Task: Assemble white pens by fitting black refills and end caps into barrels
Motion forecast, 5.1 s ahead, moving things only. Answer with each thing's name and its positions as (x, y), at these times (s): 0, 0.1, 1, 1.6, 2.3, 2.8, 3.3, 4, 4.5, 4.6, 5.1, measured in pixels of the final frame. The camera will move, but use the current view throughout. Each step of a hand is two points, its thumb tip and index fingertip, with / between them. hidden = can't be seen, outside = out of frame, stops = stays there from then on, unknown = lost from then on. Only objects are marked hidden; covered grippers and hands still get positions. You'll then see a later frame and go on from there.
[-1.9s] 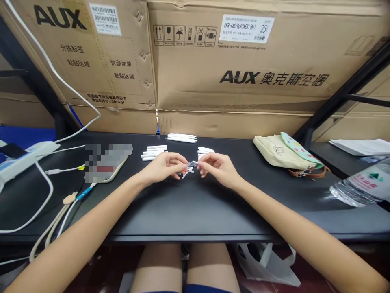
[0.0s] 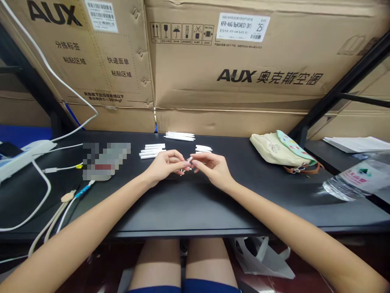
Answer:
white pen barrel: hidden hidden hidden (158, 159) (188, 175) (188, 169) (188, 166) (177, 157) (174, 157) (174, 157) (182, 170)
black pen refill: hidden hidden hidden hidden hidden hidden hidden hidden (188, 156) (188, 151) (203, 146)
clear pen end cap: (188, 164) (189, 164) (191, 164) (201, 151) (199, 155) hidden hidden hidden hidden hidden hidden
small white pen plunger: (190, 160) (191, 161) (192, 161) (199, 153) (197, 159) hidden hidden hidden hidden hidden hidden
left hand: (192, 164)/(184, 164) (192, 165)/(184, 165) (193, 167)/(185, 165) (159, 160)/(155, 160) (195, 167)/(196, 168) (191, 159)/(191, 156) (191, 157)/(192, 155) (180, 147)/(180, 147) (177, 146)/(178, 146) (178, 147)/(178, 147) (190, 161)/(189, 162)
right hand: (193, 163)/(190, 159) (193, 163)/(190, 160) (193, 163)/(192, 160) (201, 152)/(201, 151) (200, 156)/(199, 153) (191, 185)/(186, 150) (191, 181)/(187, 147) (196, 156)/(193, 150) (185, 156)/(185, 158) (185, 151)/(186, 153) (214, 135)/(211, 140)

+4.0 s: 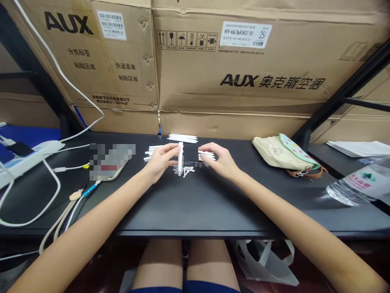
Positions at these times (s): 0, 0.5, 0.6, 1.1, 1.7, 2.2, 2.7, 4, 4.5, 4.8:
white pen barrel: (180, 159) (177, 158) (178, 159) (185, 171) (185, 171) (186, 171) (188, 181) stops
black pen refill: hidden (190, 158) (191, 153) (206, 149) (193, 151) (192, 150) (197, 162) stops
left hand: (184, 149)/(183, 149) (181, 148)/(181, 148) (182, 149)/(181, 149) (194, 163)/(192, 164) (194, 164)/(189, 161) (194, 164)/(189, 158) (198, 174)/(199, 164) (195, 172)/(197, 162) stops
right hand: (199, 158)/(196, 152) (188, 158)/(188, 160) (188, 153)/(189, 155) (216, 137)/(214, 142) (205, 162)/(207, 162) (211, 170)/(208, 171) (212, 175)/(212, 173) (205, 146)/(207, 146) stops

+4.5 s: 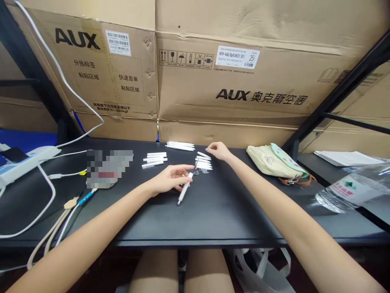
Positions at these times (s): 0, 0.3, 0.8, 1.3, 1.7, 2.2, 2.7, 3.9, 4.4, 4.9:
white pen barrel: (185, 188) (184, 188) (185, 187) (185, 188) (185, 187) (184, 188) (185, 188) (185, 188) (186, 177) (187, 176)
white pen tip section: (204, 155) (205, 154) (205, 154) (205, 153) (206, 153) (206, 152) (211, 146) (209, 157) (205, 165) (203, 169)
right hand: (204, 152)/(206, 154) (205, 154)/(206, 156) (204, 158)/(206, 157) (204, 159)/(207, 156) (202, 159)/(207, 155) (202, 158)/(206, 156) (208, 146)/(210, 147) (204, 157)/(202, 160) (202, 169)/(199, 166) (201, 171)/(200, 169)

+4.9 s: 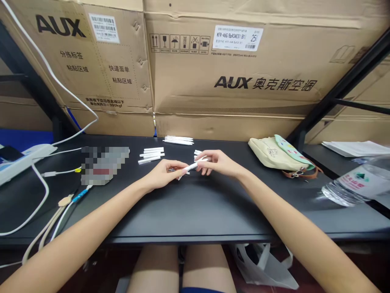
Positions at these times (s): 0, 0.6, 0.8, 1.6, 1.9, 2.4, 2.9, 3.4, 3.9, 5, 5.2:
white pen barrel: (182, 171) (183, 171) (183, 171) (183, 171) (185, 170) (182, 161) (177, 166) (177, 165) (185, 141) hidden hidden
white pen tip section: (197, 164) (197, 165) (197, 165) (196, 166) (198, 165) (195, 160) (169, 155) (169, 154) (196, 142) hidden hidden
left hand: (189, 172)/(191, 172) (189, 172)/(192, 173) (189, 172)/(191, 172) (190, 172)/(191, 174) (189, 173)/(191, 174) (182, 160)/(179, 162) (169, 150)/(165, 147) (169, 149)/(163, 147) (160, 143)/(156, 144) (172, 180)/(172, 177) (173, 180)/(171, 177)
right hand: (197, 166)/(196, 164) (202, 165)/(203, 167) (201, 165)/(202, 167) (199, 167)/(202, 172) (198, 168)/(201, 171) (196, 160)/(198, 165) (181, 175)/(180, 179) (182, 175)/(180, 178) (191, 145)/(193, 145) (184, 181)/(183, 182) (184, 181)/(181, 179)

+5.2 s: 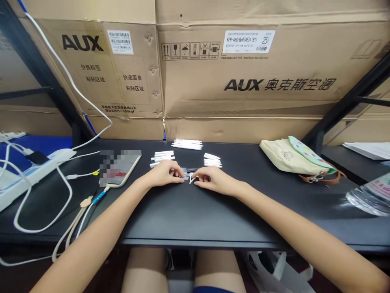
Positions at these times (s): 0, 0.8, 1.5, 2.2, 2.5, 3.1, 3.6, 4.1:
white pen barrel: (155, 164) (155, 164) (155, 164) (155, 164) (155, 164) (166, 165) (191, 172) (193, 173)
clear pen end cap: (185, 177) (190, 175) (189, 172) (194, 172) (195, 172) (204, 158) (209, 151) hidden
small white pen plunger: (193, 180) (195, 174) (195, 170) (196, 169) (197, 169) (202, 163) (206, 157) hidden
left hand: (185, 183)/(183, 180) (191, 176)/(189, 178) (192, 174)/(189, 176) (198, 175)/(196, 176) (198, 175)/(194, 176) (169, 165)/(164, 167) (197, 167)/(196, 164) (197, 167)/(196, 161)
right hand: (196, 184)/(193, 182) (197, 175)/(198, 177) (199, 171)/(199, 174) (198, 173)/(195, 169) (198, 172)/(196, 169) (204, 162)/(203, 160) (209, 155)/(208, 153) (196, 187)/(190, 159)

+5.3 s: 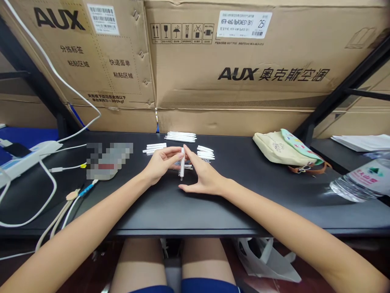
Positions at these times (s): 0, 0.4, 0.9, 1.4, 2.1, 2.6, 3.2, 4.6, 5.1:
white pen barrel: (182, 163) (183, 163) (182, 163) (183, 163) (164, 152) (164, 153) (176, 162) stops
black pen refill: hidden hidden hidden hidden (186, 159) (184, 141) (203, 142) (182, 138) (182, 139)
left hand: (186, 156)/(186, 151) (186, 155)/(187, 151) (186, 156)/(186, 151) (186, 156)/(187, 151) (171, 145)/(169, 141) (173, 146)/(171, 143) (185, 155)/(182, 154) (183, 153)/(182, 145) (183, 153)/(181, 145)
right hand: (181, 185)/(183, 145) (180, 184)/(183, 145) (186, 181)/(183, 144) (184, 183)/(183, 145) (186, 160)/(185, 163) (187, 146)/(189, 147) (205, 143)/(207, 143) (204, 153)/(206, 156) (208, 164)/(208, 166)

